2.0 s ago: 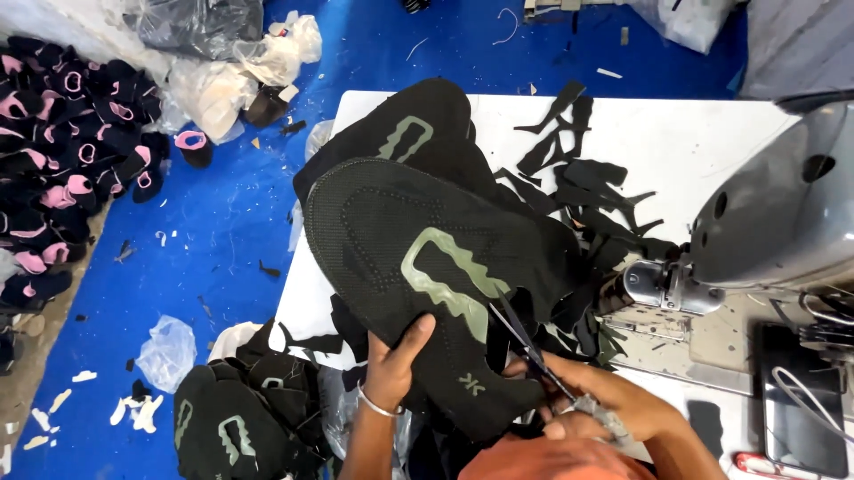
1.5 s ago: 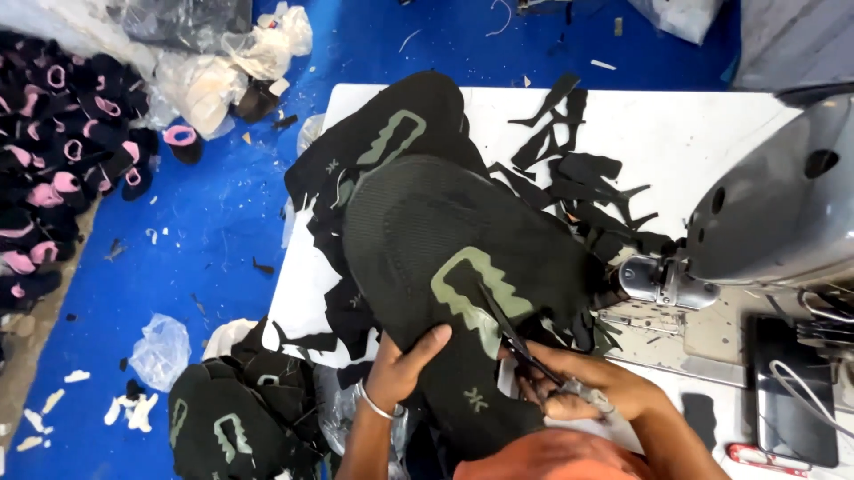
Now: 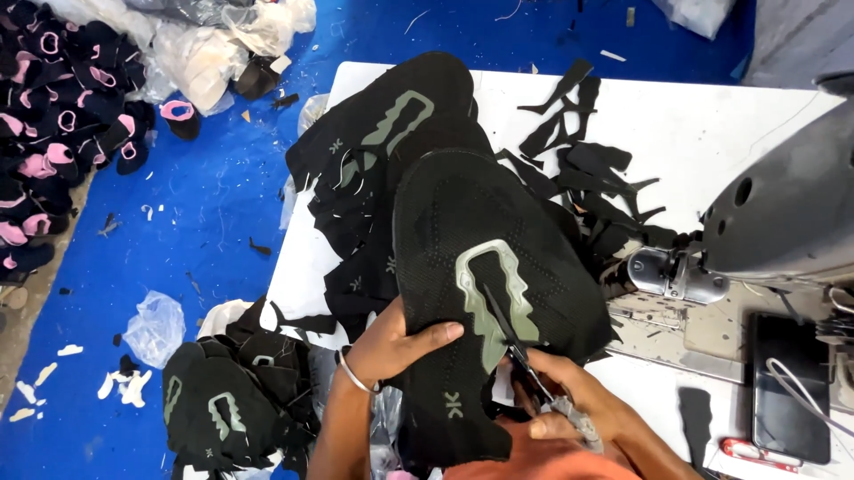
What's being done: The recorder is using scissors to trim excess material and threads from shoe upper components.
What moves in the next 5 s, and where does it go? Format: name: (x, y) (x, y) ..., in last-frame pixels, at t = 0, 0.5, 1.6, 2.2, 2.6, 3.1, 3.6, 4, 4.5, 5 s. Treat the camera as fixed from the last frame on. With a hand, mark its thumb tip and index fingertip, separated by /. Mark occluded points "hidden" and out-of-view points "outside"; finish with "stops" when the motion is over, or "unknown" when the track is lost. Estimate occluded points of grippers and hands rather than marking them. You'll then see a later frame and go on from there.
metal scissors with wrapped handle: (526, 365) (527, 361) (517, 361) (513, 355) (513, 358) (512, 351) (523, 339) (521, 340) (518, 356) (522, 341)
left hand: (455, 331)/(458, 297) (465, 307)/(445, 262) (459, 314)/(448, 278) (449, 308)/(440, 279) (456, 299)/(428, 240) (465, 304)/(441, 250) (476, 305)/(446, 267) (471, 311)/(440, 269) (463, 300)/(435, 248) (465, 301)/(448, 267)
right hand: (528, 426)/(506, 361) (523, 420)/(504, 381) (507, 408)/(508, 384) (503, 396)/(505, 377) (505, 419)/(502, 384) (509, 405)/(498, 367) (513, 387)/(495, 358) (522, 393)/(502, 365) (518, 410)/(510, 385) (524, 395)/(511, 363)

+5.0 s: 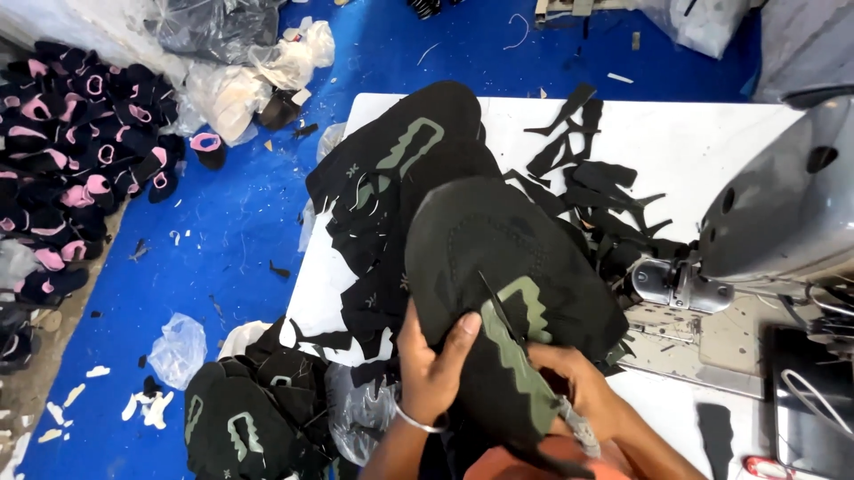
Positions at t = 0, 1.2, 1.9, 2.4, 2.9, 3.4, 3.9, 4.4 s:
metal scissors with wrapped handle: (530, 360) (500, 350) (495, 348) (496, 353) (497, 357) (498, 362) (497, 360) (499, 350)
black shoe upper with green trim: (507, 313) (465, 305) (464, 282) (470, 304) (466, 298) (475, 297) (477, 291) (460, 278)
left hand: (472, 319)/(456, 286) (423, 318)/(415, 292) (436, 332)/(428, 311) (404, 331)/(383, 303) (406, 324)/(380, 301) (417, 329)/(394, 307) (419, 334)/(401, 282) (425, 335)/(400, 301)
right hand: (532, 413)/(519, 382) (513, 387)/(491, 339) (515, 358)/(493, 349) unknown

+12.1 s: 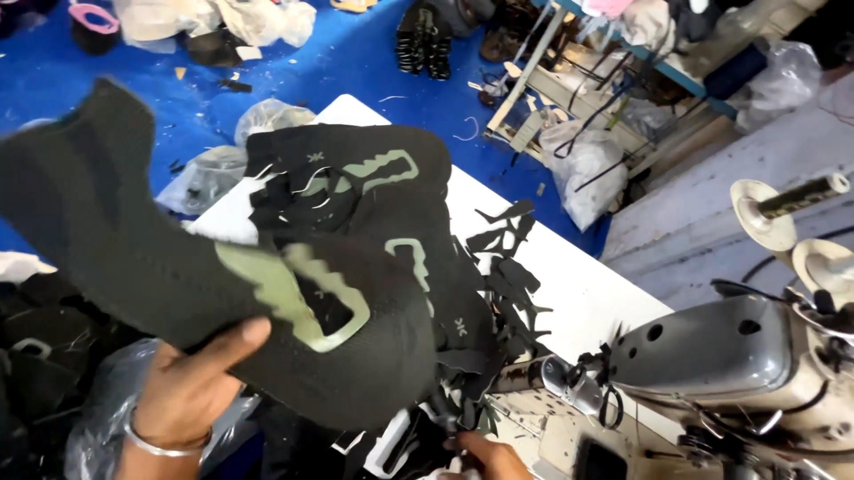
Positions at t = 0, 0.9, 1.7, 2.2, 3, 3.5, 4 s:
metal scissors with wrapped handle: (447, 416) (484, 392) (461, 407) (456, 401) (457, 378) (457, 376) (463, 364)
black shoe upper with green trim: (274, 293) (358, 325) (390, 357) (388, 363) outside (14, 341) (14, 341)
left hand: (269, 342)/(272, 299) (343, 325)/(357, 283) (398, 353)/(409, 317) (396, 363)/(407, 328) (15, 444)/(37, 407) (271, 432)/(256, 424) (165, 334)/(154, 329)
right hand: (457, 474)/(461, 441) (455, 457)/(469, 396) (434, 454)/(438, 401) (433, 436)/(444, 413) (429, 400)/(438, 391) (429, 396)/(441, 388) (436, 386)/(447, 380)

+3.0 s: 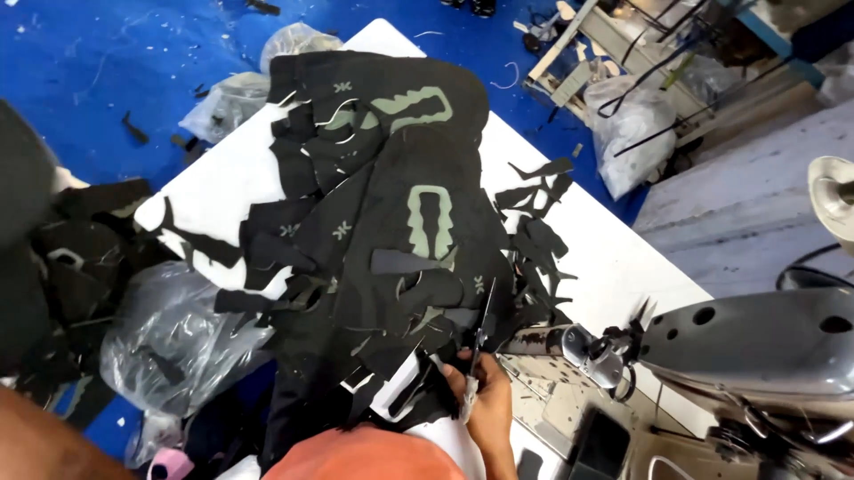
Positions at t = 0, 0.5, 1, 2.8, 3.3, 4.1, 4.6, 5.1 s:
metal scissors with wrapped handle: (476, 349) (476, 347) (483, 337) hidden hidden (459, 271) (448, 269) (447, 264)
black shoe upper with green trim: (19, 180) (81, 263) stops
black shoe upper with green trim: (428, 233) (428, 233) (428, 233) (384, 205) (379, 223) (379, 221) (374, 218) (408, 227)
left hand: (53, 351)/(73, 318) (284, 370)/(271, 361) (195, 265)/(184, 258) (359, 245)/(364, 223) (343, 236)/(344, 229) (341, 235)/(342, 230) (343, 238)/(344, 223) (377, 246)/(378, 220)

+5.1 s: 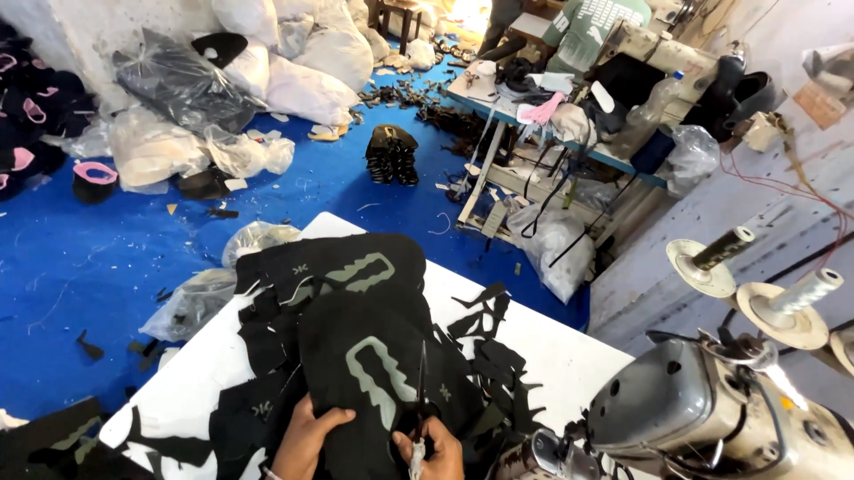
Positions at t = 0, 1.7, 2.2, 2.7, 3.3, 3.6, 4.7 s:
metal scissors with wrapped handle: (422, 411) outside outside outside outside outside outside
black shoe upper with green trim: (376, 384) (372, 393) (373, 397) (357, 401) (364, 407) (379, 399) (384, 404)
left hand: (350, 411)/(348, 383) (357, 450)/(352, 423) (371, 469)/(367, 445) (370, 472)/(359, 437) (363, 474)/(361, 446) (360, 448)/(360, 430) (354, 444)/(359, 412)
right hand: (399, 435)/(421, 445) outside unknown

